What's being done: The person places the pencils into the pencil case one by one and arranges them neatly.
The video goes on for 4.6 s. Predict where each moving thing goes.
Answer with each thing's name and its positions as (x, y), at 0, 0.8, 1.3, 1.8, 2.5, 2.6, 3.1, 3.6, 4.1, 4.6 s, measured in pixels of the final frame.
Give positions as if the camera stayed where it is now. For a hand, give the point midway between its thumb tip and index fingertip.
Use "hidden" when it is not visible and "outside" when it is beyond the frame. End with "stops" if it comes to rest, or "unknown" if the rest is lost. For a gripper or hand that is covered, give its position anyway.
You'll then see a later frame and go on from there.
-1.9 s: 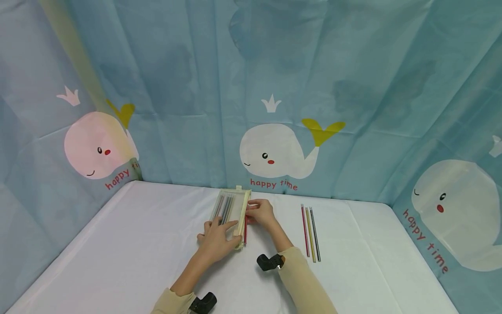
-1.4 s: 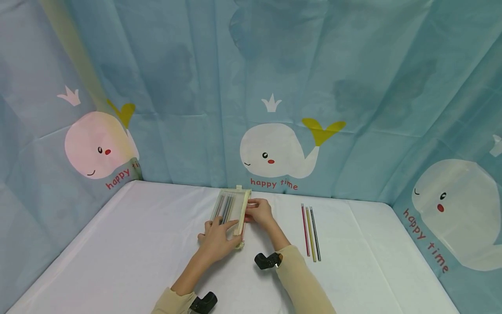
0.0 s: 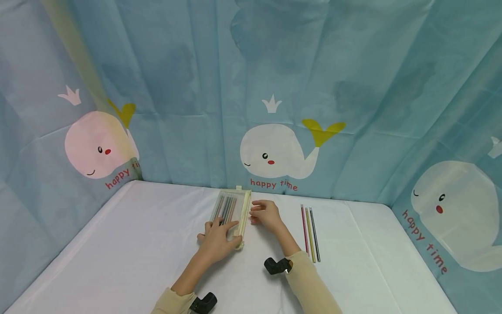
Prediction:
red pencil: (304, 230) (304, 230) (304, 230) (304, 230) (304, 230) (304, 231) (303, 231) (300, 232) (297, 231) (294, 231)
right hand: (246, 209) (265, 211) (279, 210) (288, 210) (297, 212) (298, 213) (296, 215) (294, 219) (291, 220) (290, 221)

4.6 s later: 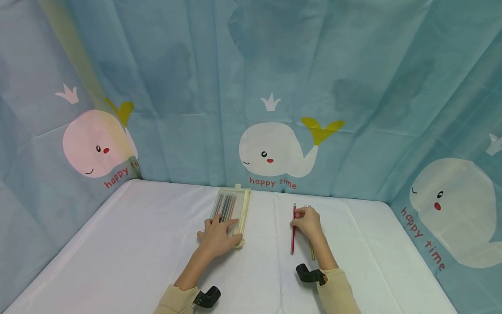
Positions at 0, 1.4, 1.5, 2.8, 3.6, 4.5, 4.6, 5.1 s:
red pencil: (293, 229) (290, 227) (289, 227) (277, 226) (265, 225) (251, 221) (250, 220) (245, 219)
right hand: (289, 220) (286, 215) (286, 215) (272, 213) (260, 213) (244, 208) (244, 208) (240, 206)

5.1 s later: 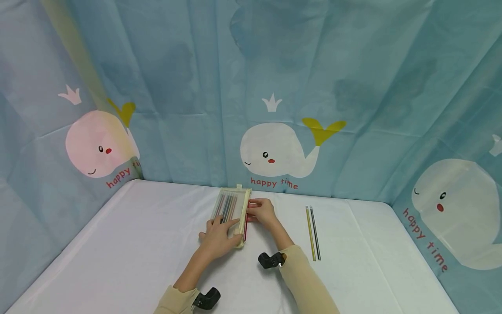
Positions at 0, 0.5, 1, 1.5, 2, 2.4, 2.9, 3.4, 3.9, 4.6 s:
right hand: (241, 206) (239, 206) (239, 206) (253, 210) (274, 210) (288, 208) (303, 210) (303, 214) (299, 220) (298, 222)

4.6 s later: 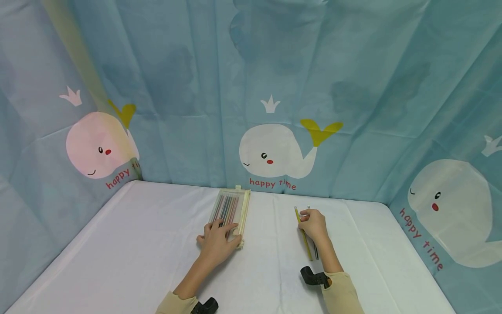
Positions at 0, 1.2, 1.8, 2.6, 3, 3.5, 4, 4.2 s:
yellow pencil: (303, 234) (300, 229) (294, 230) (283, 230) (276, 230) (268, 229) (259, 226) (255, 224)
right hand: (296, 222) (295, 218) (290, 217) (278, 216) (271, 217) (262, 216) (253, 214) (249, 212)

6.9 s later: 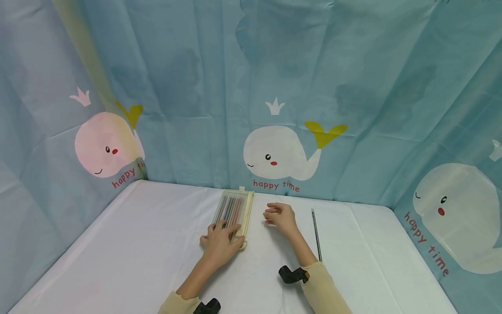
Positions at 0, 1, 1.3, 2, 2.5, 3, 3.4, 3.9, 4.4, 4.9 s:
right hand: (261, 211) (280, 213) (286, 212) (305, 211) (311, 215) (309, 223) (307, 225) stops

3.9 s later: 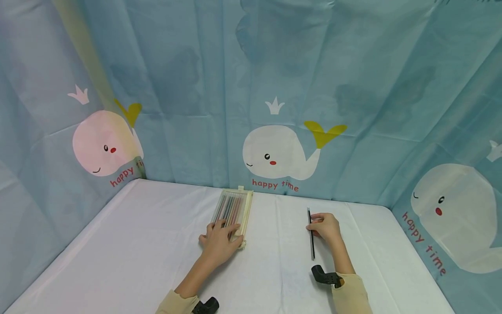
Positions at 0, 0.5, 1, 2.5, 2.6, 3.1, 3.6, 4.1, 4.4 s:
black pencil: (311, 234) (309, 234) (308, 233) (288, 229) (286, 229) (276, 228) (267, 227) (260, 225) (257, 224)
right hand: (306, 224) (305, 224) (303, 224) (284, 218) (281, 219) (271, 217) (261, 216) (254, 214) (250, 213)

